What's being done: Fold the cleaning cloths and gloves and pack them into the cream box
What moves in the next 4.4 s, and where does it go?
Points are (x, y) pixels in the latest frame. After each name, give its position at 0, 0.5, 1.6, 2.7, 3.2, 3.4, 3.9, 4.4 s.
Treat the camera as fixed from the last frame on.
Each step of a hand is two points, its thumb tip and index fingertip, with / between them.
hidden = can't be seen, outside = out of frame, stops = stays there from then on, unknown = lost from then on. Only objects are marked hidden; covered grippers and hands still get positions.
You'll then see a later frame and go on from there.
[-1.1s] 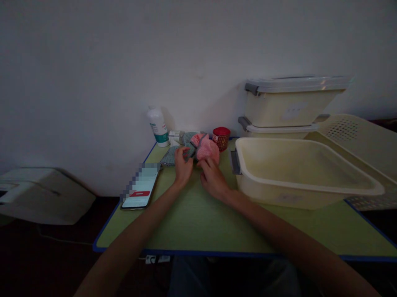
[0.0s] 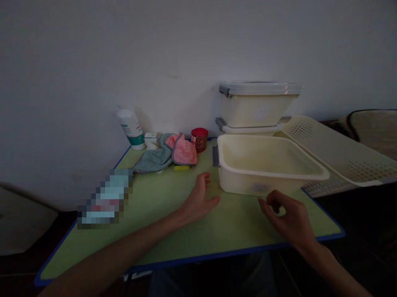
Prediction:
open cream plastic box: (264, 164) (267, 160) (271, 157) stops
pink cleaning cloth: (184, 151) (184, 151) (184, 151) (195, 156) (194, 174) (190, 179) (187, 206) (191, 207)
left hand: (216, 194)/(212, 175) (240, 181)/(230, 163) (178, 163)/(173, 149) (169, 168)/(174, 157) unknown
right hand: (261, 198)/(268, 207) (282, 195)/(282, 192) (196, 187)/(187, 177) (199, 157)/(195, 154) (207, 152)/(203, 153) (201, 153)/(196, 156) (201, 190)/(202, 187) (207, 192)/(217, 202)

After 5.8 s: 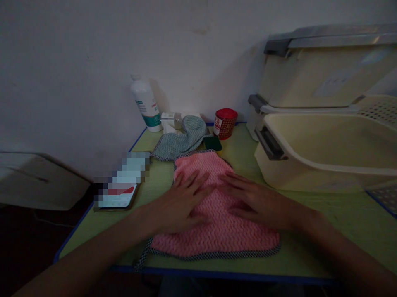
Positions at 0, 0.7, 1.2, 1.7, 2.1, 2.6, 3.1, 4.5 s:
pink cleaning cloth: (214, 208) (211, 213) (212, 212) (211, 210) (207, 225) (205, 222) (210, 228) (230, 242)
left hand: (207, 218)/(217, 188) (191, 177)/(192, 168) (201, 181)/(200, 167) (204, 187)/(204, 167) (196, 200)/(198, 178) (195, 200)/(197, 178) (198, 206)/(198, 182) (150, 280)/(175, 260)
right hand: (230, 209)/(217, 190) (237, 177)/(229, 173) (240, 181)/(222, 174) (222, 190)/(218, 172) (249, 193)/(235, 170) (248, 184)/(232, 173) (232, 237)/(217, 208) (337, 294)/(281, 279)

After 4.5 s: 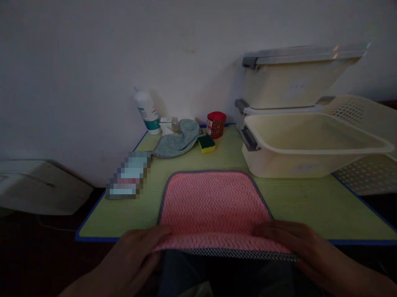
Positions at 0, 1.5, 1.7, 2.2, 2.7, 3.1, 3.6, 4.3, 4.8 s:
pink cleaning cloth: (215, 213) (208, 195) (208, 196) (209, 191) (210, 194) (207, 194) (206, 194) (209, 194) (204, 193)
left hand: (154, 241)/(173, 228) (175, 175)/(178, 178) (175, 177)/(178, 179) (198, 183)/(203, 181) (205, 203)/(207, 180) (191, 205)/(192, 179) (186, 206)/(188, 181) (186, 206)/(187, 181) (174, 207)/(180, 185)
right hand: (291, 241)/(253, 236) (243, 172)/(233, 175) (242, 173)/(233, 175) (226, 187)/(209, 176) (214, 195)/(209, 176) (221, 198)/(220, 175) (222, 198)/(220, 176) (270, 199)/(254, 198) (256, 191)/(244, 181)

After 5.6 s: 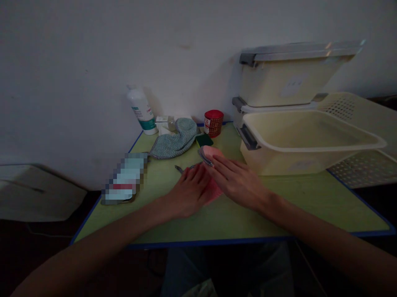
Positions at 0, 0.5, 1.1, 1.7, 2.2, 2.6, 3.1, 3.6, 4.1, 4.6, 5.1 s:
pink cleaning cloth: (211, 176) (210, 174) (210, 175) (211, 175) (212, 176) (212, 175) (211, 175) (213, 176) (210, 181) stops
left hand: (211, 191)/(211, 174) (193, 196)/(202, 182) (183, 183)/(188, 169) (182, 184)/(189, 170) (193, 172)/(191, 176) (191, 173)/(189, 172) (188, 173)/(190, 168) (198, 180)/(206, 172) (209, 197)/(207, 169) stops
right hand: (217, 173)/(207, 165) (206, 196)/(194, 191) (210, 198)/(202, 197) (212, 200)/(201, 200) (210, 202)/(200, 201) (211, 199)/(200, 197) (210, 200)/(201, 200) (214, 220)/(201, 205) (216, 185)/(207, 168) (213, 174)/(206, 163) (210, 176)/(206, 162)

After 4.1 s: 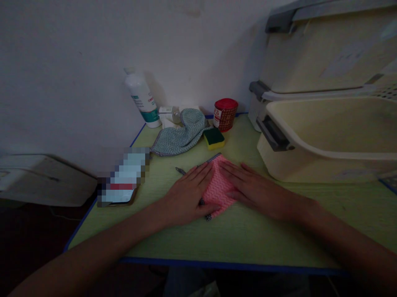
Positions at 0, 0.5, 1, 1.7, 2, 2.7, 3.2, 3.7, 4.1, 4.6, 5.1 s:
pink cleaning cloth: (220, 186) (220, 186) (220, 188) (221, 195) (222, 193) stops
left hand: (218, 205)/(216, 170) (218, 205)/(216, 170) (218, 204)/(216, 170) (222, 216)/(221, 178) (187, 167)/(191, 164) (190, 181)/(190, 181) (190, 180)/(194, 177) (194, 181)/(192, 180) (193, 182)/(198, 185) (194, 180)/(200, 184) (192, 180)/(200, 182)
right hand: (227, 191)/(217, 169) (225, 177)/(215, 163) (221, 179)/(216, 161) (220, 186)/(216, 165) (222, 189)/(218, 165) (214, 202)/(195, 200) (212, 204)/(197, 202) (216, 198)/(211, 201) (216, 197)/(211, 200) (215, 197)/(211, 200) (223, 194)/(214, 198)

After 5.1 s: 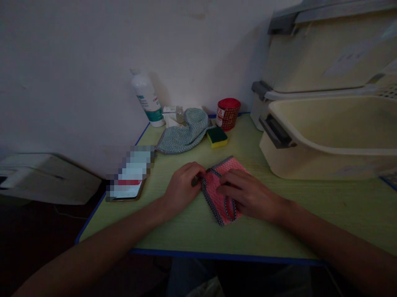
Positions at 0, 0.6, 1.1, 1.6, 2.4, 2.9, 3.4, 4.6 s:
pink cleaning cloth: (228, 188) (228, 188) (229, 189) (230, 187) (229, 187) (229, 187) (228, 183) (228, 178)
left hand: (196, 177)/(204, 179) (207, 179)/(210, 183) (209, 185)/(212, 190) (203, 182)/(209, 186) (204, 177)/(208, 170) (211, 198)/(217, 173) (215, 215)/(214, 181) (213, 198)/(218, 192)
right hand: (226, 190)/(218, 194) (223, 190)/(219, 194) (225, 189)/(217, 193) (220, 190)/(207, 182) (217, 217)/(206, 189) (222, 214)/(218, 201) (237, 222)/(226, 199) (248, 191)/(243, 194)

